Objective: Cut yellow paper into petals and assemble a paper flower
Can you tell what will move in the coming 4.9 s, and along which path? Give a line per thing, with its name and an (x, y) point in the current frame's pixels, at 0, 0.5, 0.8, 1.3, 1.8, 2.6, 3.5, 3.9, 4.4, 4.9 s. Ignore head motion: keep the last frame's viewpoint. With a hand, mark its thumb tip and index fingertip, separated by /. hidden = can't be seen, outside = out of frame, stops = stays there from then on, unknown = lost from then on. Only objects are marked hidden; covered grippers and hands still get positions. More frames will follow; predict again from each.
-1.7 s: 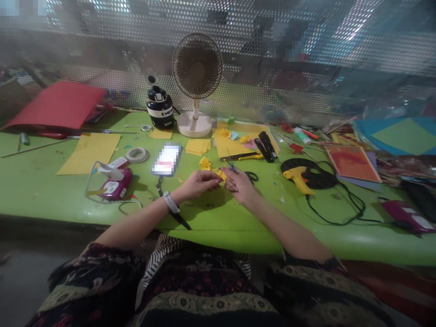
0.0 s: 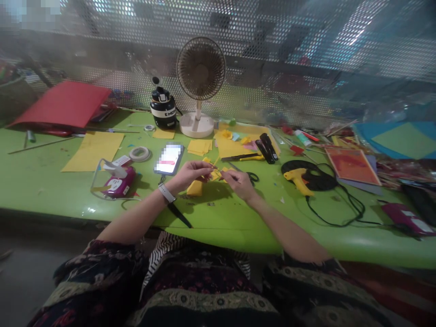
right hand: (220, 173)/(221, 183) (220, 174)/(220, 184) (219, 175)/(220, 185) (218, 176)/(218, 187) (218, 177)/(219, 186) (218, 176)/(214, 173) (215, 179)/(214, 172) (217, 178)/(213, 176) (216, 179)/(211, 172) (217, 179)/(210, 173)

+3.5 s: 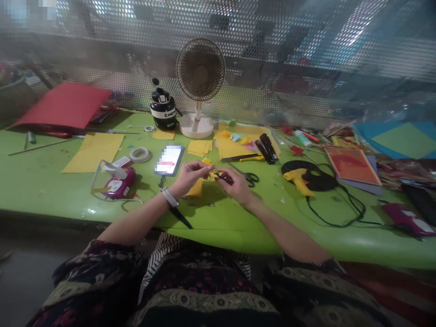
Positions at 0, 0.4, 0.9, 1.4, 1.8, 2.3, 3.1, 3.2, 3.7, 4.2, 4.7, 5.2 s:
blue pen: (225, 177) (226, 177) (224, 178) (224, 176) (223, 177) (224, 180) (225, 179) (224, 178) (227, 178) (229, 175) (232, 170) (226, 177)
small yellow paper petal: (214, 173) (215, 172) (214, 171) (216, 171) (214, 171) (214, 174) (215, 174) (215, 173) (214, 172) (212, 168) (208, 163) (209, 165)
left hand: (212, 169)/(209, 173) (213, 169)/(213, 170) (213, 170)/(210, 172) (214, 171)/(213, 172) (213, 172)/(212, 172) (214, 171)/(211, 173) (215, 174)/(214, 173) (214, 173)/(214, 172) (210, 168)/(210, 168) (208, 165)/(207, 165) stops
right hand: (215, 180)/(214, 173) (217, 179)/(213, 177) (216, 180)/(211, 172) (217, 180)/(210, 173) (217, 179)/(210, 172) (215, 183)/(209, 173) (217, 181)/(210, 175) (216, 181)/(210, 176) (217, 180)/(214, 175) (221, 175)/(218, 175) (225, 170)/(225, 173) (222, 180)/(220, 180)

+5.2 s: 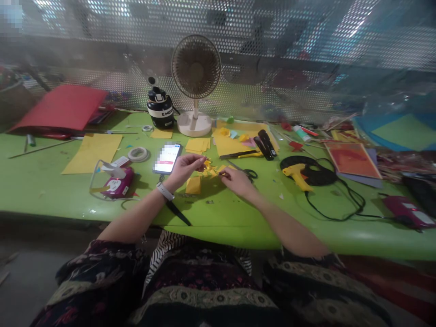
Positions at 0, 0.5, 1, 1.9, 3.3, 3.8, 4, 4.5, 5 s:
blue pen: (224, 174) (217, 189) stops
small yellow paper petal: (207, 163) (214, 171) (214, 171) (204, 158) hidden hidden hidden hidden hidden
left hand: (204, 159)/(205, 161) (212, 171)/(214, 170) (214, 172)/(215, 170) (201, 155)/(200, 159) (191, 187)/(192, 179) (195, 164)/(196, 159) (194, 165)/(196, 159) (198, 163)/(199, 164) (199, 160)/(196, 159)
right hand: (220, 177)/(219, 177) (217, 175)/(214, 168) (217, 176)/(214, 175) (219, 173)/(216, 173) (223, 185)/(222, 188) (230, 184)/(228, 183) (243, 165)/(242, 167) (287, 146)/(284, 146) (294, 182)/(300, 175)

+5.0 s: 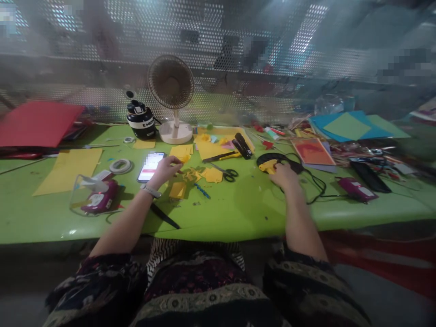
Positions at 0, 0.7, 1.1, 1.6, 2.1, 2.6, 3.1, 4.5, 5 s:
yellow hot glue gun: (269, 167) (290, 154) (253, 150) (201, 155) (208, 151) (208, 153) (200, 160) stops
yellow paper flower: (184, 158) (183, 156) (186, 161) (191, 166) (194, 164) (186, 155) (183, 152) stops
left hand: (183, 166)/(180, 165) (185, 162)/(181, 162) (185, 161)/(180, 160) (195, 167)/(191, 161) (197, 170)/(193, 170) (189, 162)/(185, 163) (186, 160)/(184, 161) stops
right hand: (269, 176)/(274, 170) (289, 158)/(290, 155) (243, 156)/(243, 152) (198, 169)/(202, 163) (200, 164)/(205, 160) (202, 162)/(206, 162) (193, 172)/(199, 171) stops

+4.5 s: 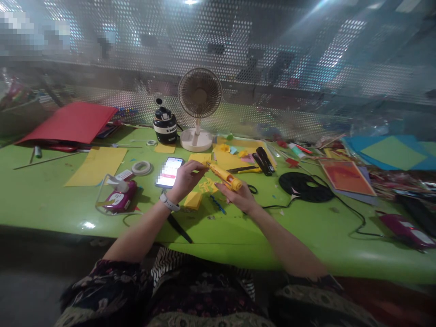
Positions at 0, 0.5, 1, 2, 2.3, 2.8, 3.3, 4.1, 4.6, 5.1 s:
yellow hot glue gun: (226, 177) (226, 177) (226, 178) (225, 179) (237, 173) (285, 183) (286, 189) (295, 192) stops
yellow paper flower: (207, 164) (207, 165) (208, 164) (208, 164) (205, 162) (205, 163) (202, 161) (202, 161) (202, 159) (190, 148)
left hand: (207, 170)/(206, 171) (206, 170)/(205, 170) (207, 171)/(205, 170) (206, 171)/(205, 172) (205, 167)/(201, 169) (204, 164)/(201, 167) (198, 160)/(197, 162) (200, 161)/(198, 164) (199, 159)/(196, 162) (187, 149)/(185, 153)
right hand: (214, 185)/(219, 185) (214, 186)/(220, 186) (214, 186)/(219, 187) (214, 187)/(220, 189) (227, 181)/(234, 184) (279, 190)/(289, 187) (283, 193)/(292, 191) (244, 181)/(245, 176) (219, 186)/(219, 177) (233, 190)/(231, 192)

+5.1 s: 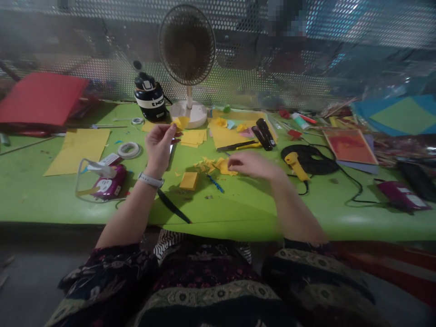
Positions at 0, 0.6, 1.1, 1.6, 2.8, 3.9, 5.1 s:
small yellow paper petal: (226, 167) (220, 170) (217, 159) (216, 157) (215, 155) stops
yellow paper flower: (180, 123) (197, 139) (210, 148) (214, 151) (214, 149) (214, 148) (214, 152)
left hand: (176, 124)/(174, 130) (197, 143)/(192, 141) (210, 159)/(211, 157) (212, 162)/(214, 161) (212, 160)/(211, 159) (211, 159)/(211, 158) (210, 163)/(216, 158)
right hand: (231, 168)/(229, 170) (225, 176)/(223, 178) (219, 161)/(218, 161) (217, 162)/(216, 163) (218, 159)/(218, 158) (216, 159)/(216, 159) (220, 152)/(219, 154)

